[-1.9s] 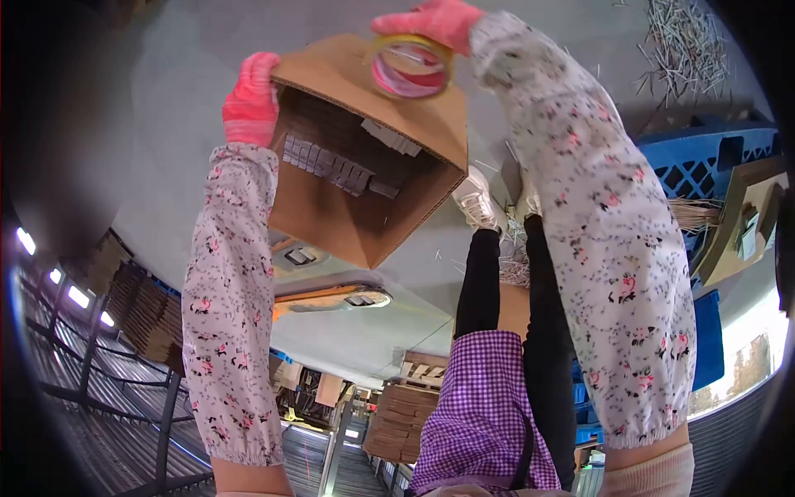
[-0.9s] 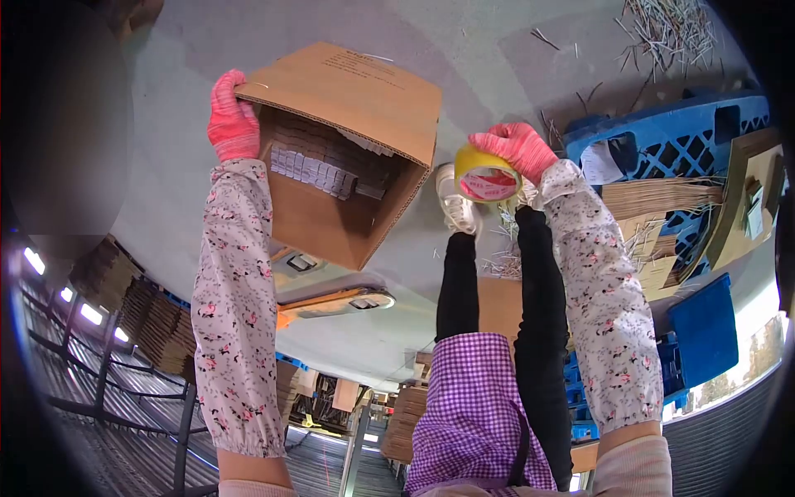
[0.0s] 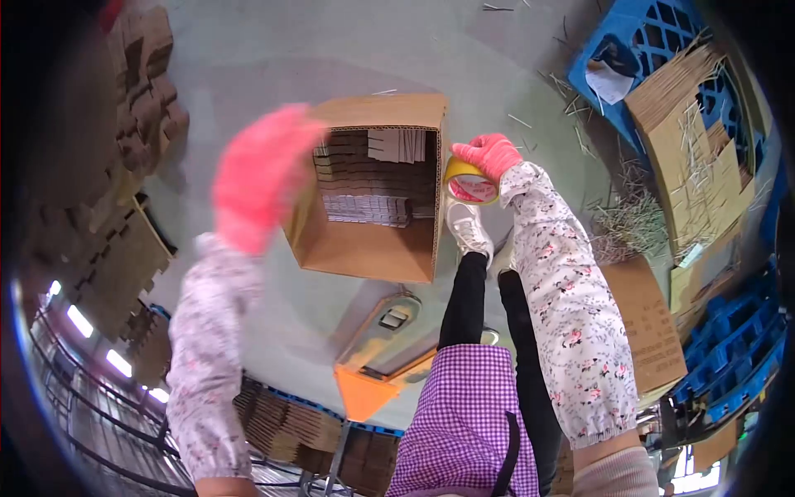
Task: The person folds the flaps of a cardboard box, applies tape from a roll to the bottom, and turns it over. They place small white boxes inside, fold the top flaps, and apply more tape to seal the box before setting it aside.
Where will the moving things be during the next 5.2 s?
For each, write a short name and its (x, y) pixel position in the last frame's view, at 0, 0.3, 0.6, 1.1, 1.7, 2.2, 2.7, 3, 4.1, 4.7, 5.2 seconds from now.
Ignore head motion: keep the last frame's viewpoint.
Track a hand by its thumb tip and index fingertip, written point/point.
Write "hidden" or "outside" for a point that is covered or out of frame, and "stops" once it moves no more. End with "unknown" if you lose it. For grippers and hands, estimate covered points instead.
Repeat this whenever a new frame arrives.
yellow tape roll: (471, 181) (469, 179) (479, 142) (545, 114) (613, 189) (582, 220) (534, 228) (528, 232) (436, 284) (405, 238) (441, 262)
open brown cardboard box with inserts: (368, 189) (401, 206) (421, 192) (433, 168) (436, 167) (436, 165) (441, 172) (463, 232) (457, 182) (482, 225) (465, 173)
left hand: (289, 161)/(313, 126) (438, 145)/(458, 132) (412, 91)/(422, 73) (380, 42)/(378, 31) (376, 50)/(390, 31) (375, 53)/(394, 32) (405, 65)/(454, 42) (532, 183)/(556, 186) (558, 120)/(594, 147) (457, 224)/(504, 214) (389, 234)/(383, 216)
right hand: (451, 146)/(467, 152) (456, 159)/(465, 150) (480, 105)/(480, 113) (532, 77)/(541, 81) (606, 150)/(609, 169) (580, 189)/(575, 200) (551, 201)/(536, 205) (557, 217)/(537, 220) (454, 276)/(440, 273) (433, 232)/(413, 225) (472, 257)/(453, 247)

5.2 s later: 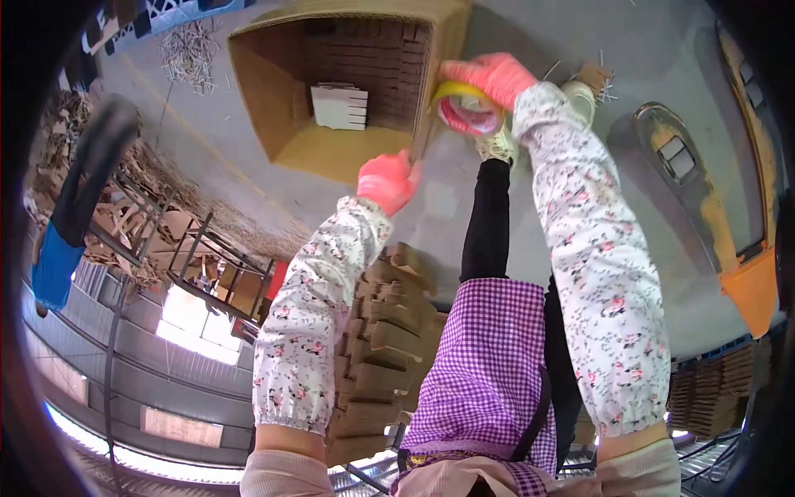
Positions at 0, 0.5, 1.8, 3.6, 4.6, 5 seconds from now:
yellow tape roll: (468, 108) outside (582, 162) (684, 111) (510, 114) (507, 93)
open brown cardboard box with inserts: (345, 84) (428, 15) (511, 5) (614, 19) (639, 65) (632, 35)
left hand: (421, 163)/(404, 163) (560, 14)/(535, 39) (601, 52)/(559, 65) (611, 123)/(589, 112) (644, 129)/(614, 111) (643, 125)/(619, 100)

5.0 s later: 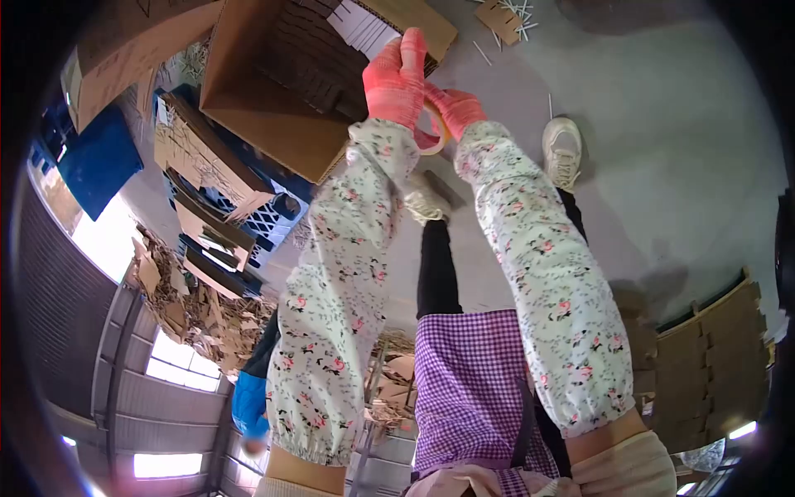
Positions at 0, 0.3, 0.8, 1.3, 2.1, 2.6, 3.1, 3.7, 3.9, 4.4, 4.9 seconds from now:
yellow tape roll: (429, 127) (420, 117) (472, 107) (533, 100) (430, 178) (429, 174) (459, 167) (449, 151) (404, 150) (387, 143) (339, 159)
open brown cardboard box with inserts: (311, 65) (301, 92) (358, 78) (424, 70) (435, 82) (392, 100) (392, 100) (392, 100) (392, 100) (357, 90) (330, 109)
left hand: (419, 35)/(415, 46) (352, 169)/(340, 139) unknown

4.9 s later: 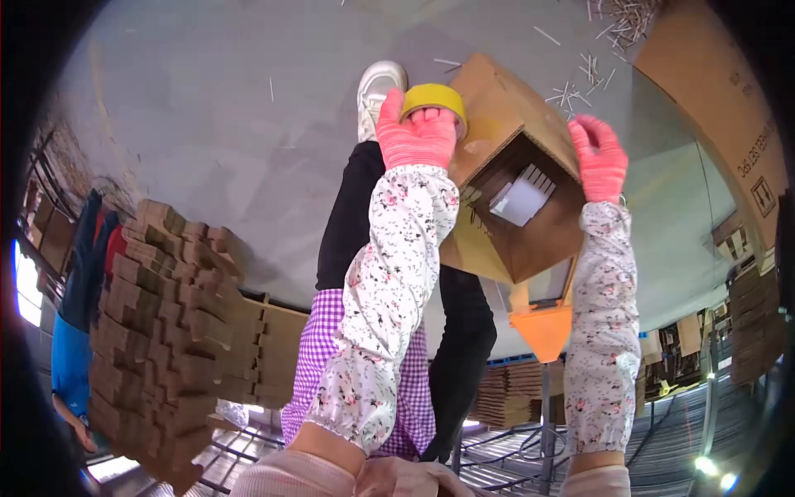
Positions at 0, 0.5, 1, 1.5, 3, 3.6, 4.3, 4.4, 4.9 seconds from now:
yellow tape roll: (434, 111) (383, 94) (408, 72) (570, 9) (592, 110) (587, 111) (597, 195) (593, 219) (625, 300)
open brown cardboard box with inserts: (512, 171) (422, 175) (468, 154) (494, 155) (484, 277) stops
left hand: (394, 86)/(405, 95) (357, 113)/(373, 93) (430, 216)/(386, 182) (429, 217)/(385, 182) (457, 115)/(444, 98) (439, 171)/(428, 149) (551, 172)/(549, 155) (553, 214)/(554, 188) (552, 281)/(558, 248)
right hand: (570, 125)/(578, 116) (413, 108)/(397, 72) (410, 58)/(388, 43) outside (602, 102)/(569, 83) (573, 103)/(563, 79) (582, 188)/(583, 167) (585, 230)/(588, 195) (609, 318)/(614, 284)

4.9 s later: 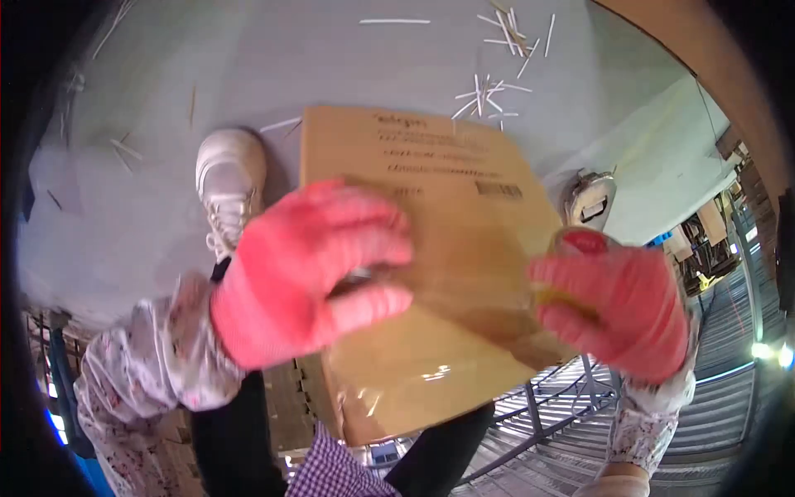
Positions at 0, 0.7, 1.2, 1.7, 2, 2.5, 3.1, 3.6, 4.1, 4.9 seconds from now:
yellow tape roll: (574, 273) (553, 248) (567, 229) (596, 179) (623, 183) (650, 237) (654, 460) (655, 421) (607, 415) (546, 326)
left hand: (397, 308)/(394, 250) (401, 295)/(414, 256) (397, 263)/(405, 233) (481, 139)/(499, 85) (503, 268)/(492, 199) (668, 246)/(659, 156) (683, 457)/(710, 438) (649, 441)/(653, 432) (612, 411)/(616, 403) (583, 383)/(593, 367)
right hand: (554, 310)/(545, 255) (556, 266)/(556, 234) (576, 247)/(579, 216) (612, 208)/(613, 185) (629, 186)/(630, 168) (677, 214)/(669, 194) (693, 433)/(695, 414) (700, 383)/(694, 362) (605, 430)/(622, 393) (548, 322)/(552, 313)

